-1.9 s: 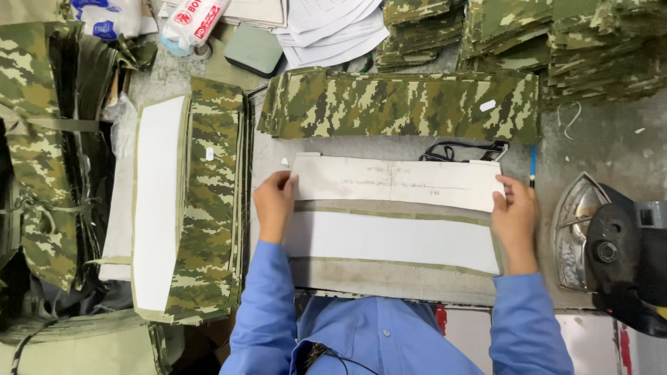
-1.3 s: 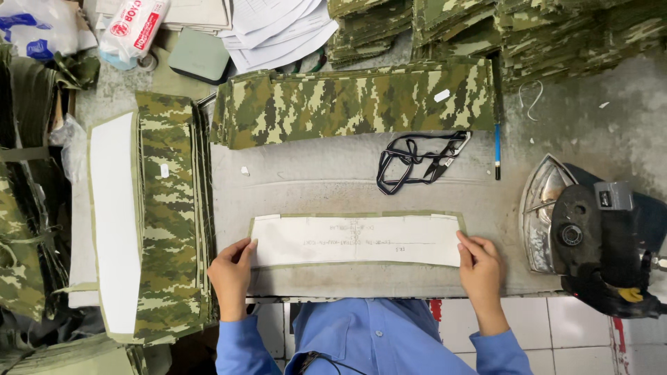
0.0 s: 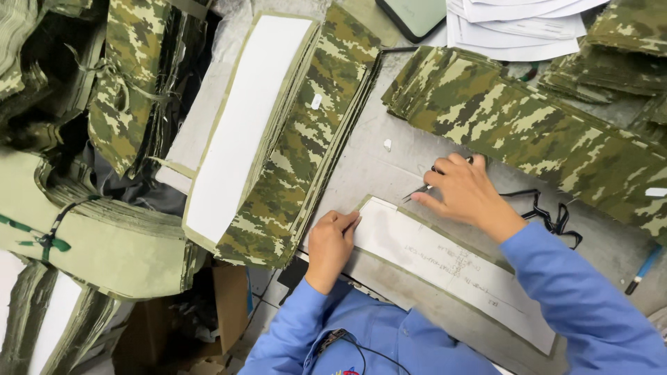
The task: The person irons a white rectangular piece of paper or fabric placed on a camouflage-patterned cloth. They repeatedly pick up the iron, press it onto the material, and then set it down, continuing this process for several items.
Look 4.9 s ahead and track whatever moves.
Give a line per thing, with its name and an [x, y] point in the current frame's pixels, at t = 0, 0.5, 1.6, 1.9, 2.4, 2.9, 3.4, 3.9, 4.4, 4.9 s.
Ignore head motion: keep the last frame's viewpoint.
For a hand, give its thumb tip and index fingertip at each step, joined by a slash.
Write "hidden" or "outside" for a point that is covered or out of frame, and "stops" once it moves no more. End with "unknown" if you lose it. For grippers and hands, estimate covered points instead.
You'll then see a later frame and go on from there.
black thread snips with lanyard: [427, 185] [418, 184] [563, 251] [591, 270] [600, 273] [618, 267] [643, 261] stops
steam iron with hose: outside outside outside outside outside outside outside [532, 304] [479, 261] [444, 235]
left hand: [355, 222]/[357, 216] [377, 235]/[387, 218] [449, 258]/[438, 225] [521, 289]/[530, 279] [528, 288]/[532, 285] [534, 281]/[539, 275] [530, 288]/[526, 284] [458, 260]/[471, 256] [401, 224]/[409, 220] [391, 223]/[381, 206]
right hand: [415, 196]/[433, 186] [401, 204]/[415, 186] [530, 265]/[544, 245] [547, 281]/[562, 259] [547, 287]/[559, 264] [571, 280]/[578, 252] outside [536, 318]/[556, 289] [469, 271]/[475, 237] [417, 243]/[418, 205]

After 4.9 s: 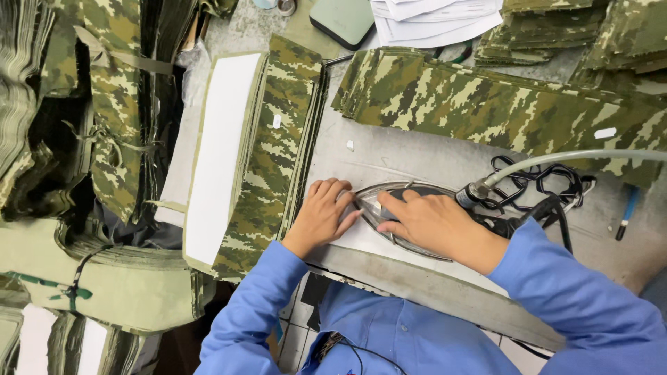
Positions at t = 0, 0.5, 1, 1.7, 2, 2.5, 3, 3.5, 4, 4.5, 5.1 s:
white paper collar template with handwriting: [388, 247] [388, 247] [388, 247] [462, 193] [463, 186] stops
camouflage collar piece with white interfacing: [429, 248] [429, 248] [429, 248] [440, 249] [463, 257] [563, 189] [499, 109] stops
camouflage collar piece with white interfacing: [221, 158] [221, 158] [221, 158] [221, 158] [221, 158] [221, 158] [221, 158] [221, 153] [405, 232] [450, 253] [514, 271]
steam iron with hose: [415, 217] [507, 272] [579, 286] outside stops
left hand: [362, 215]/[352, 201] [378, 224]/[373, 209] [353, 221]/[345, 214] [352, 215]/[331, 201] [364, 234]/[354, 206] [443, 157]/[441, 148] [312, 83]/[292, 76] [216, 195]/[192, 201] [398, 306]/[409, 281] [379, 220]/[372, 209] [500, 258]/[495, 250]
right hand: [383, 226]/[380, 193] [500, 273]/[504, 246] unknown

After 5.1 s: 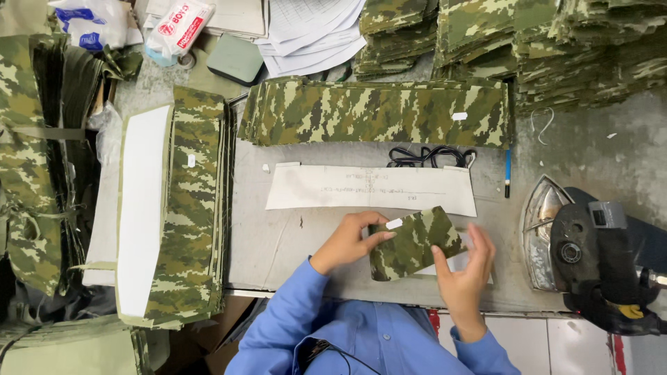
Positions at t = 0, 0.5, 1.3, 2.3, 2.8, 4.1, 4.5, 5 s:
white paper collar template with handwriting: [370, 187] [370, 187] [370, 187] [370, 187] [370, 187] [368, 242] [357, 240] [357, 240]
camouflage collar piece with white interfacing: [415, 246] [421, 241] [415, 243] [414, 239] [380, 238] [359, 242] stops
black thread snips with lanyard: [463, 159] [463, 159] [463, 159] [463, 159] [463, 159] [463, 159] [444, 175] [385, 181]
left hand: [393, 236]/[391, 231] [413, 227]/[417, 221] [414, 225]/[417, 222] [380, 221]/[382, 216] [277, 232]/[288, 237] [270, 239]/[264, 235] [269, 237]/[264, 233] [264, 235]/[262, 231]
right hand: [434, 249]/[460, 229] [423, 214]/[418, 218] [419, 217]/[416, 218] [394, 253]/[401, 231] [478, 245]/[494, 231] [468, 259]/[467, 247] [463, 192]/[445, 180] [395, 187]/[386, 184]

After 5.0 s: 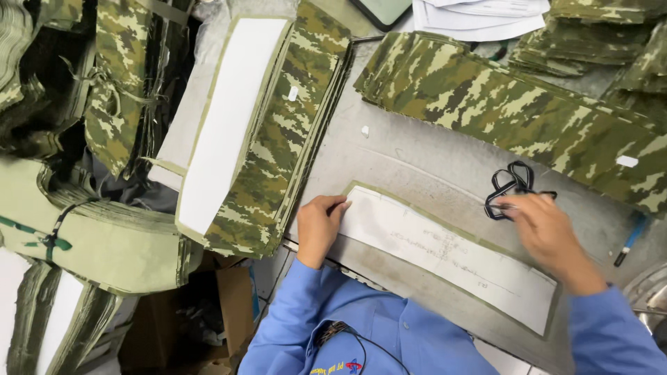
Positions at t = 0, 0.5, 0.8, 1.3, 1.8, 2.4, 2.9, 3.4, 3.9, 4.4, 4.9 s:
black thread snips with lanyard: [521, 206] [385, 163] [390, 162] [540, 231] [552, 244] [576, 221] stops
steam iron with hose: [648, 297] [648, 297] [648, 297] [648, 297] [648, 297] [648, 297] [566, 322] [500, 259] [463, 238] [434, 224] [587, 328]
left hand: [347, 203]/[344, 198] [357, 210]/[364, 201] [360, 210]/[365, 201] [431, 230]/[423, 208] [516, 251]/[516, 255] [509, 269]/[524, 265] [498, 266]/[510, 260] [411, 225]/[419, 221] [381, 209]/[384, 204] [383, 209]/[384, 186] [383, 215]/[375, 202]
right hand: [513, 211]/[498, 201] [381, 188]/[399, 169] [381, 189]/[397, 170] [519, 252]/[534, 232] [529, 263]/[540, 239] outside [586, 327]/[606, 300] [506, 270]/[509, 230] [457, 246]/[458, 208] [424, 232]/[420, 199] [618, 321]/[637, 293]

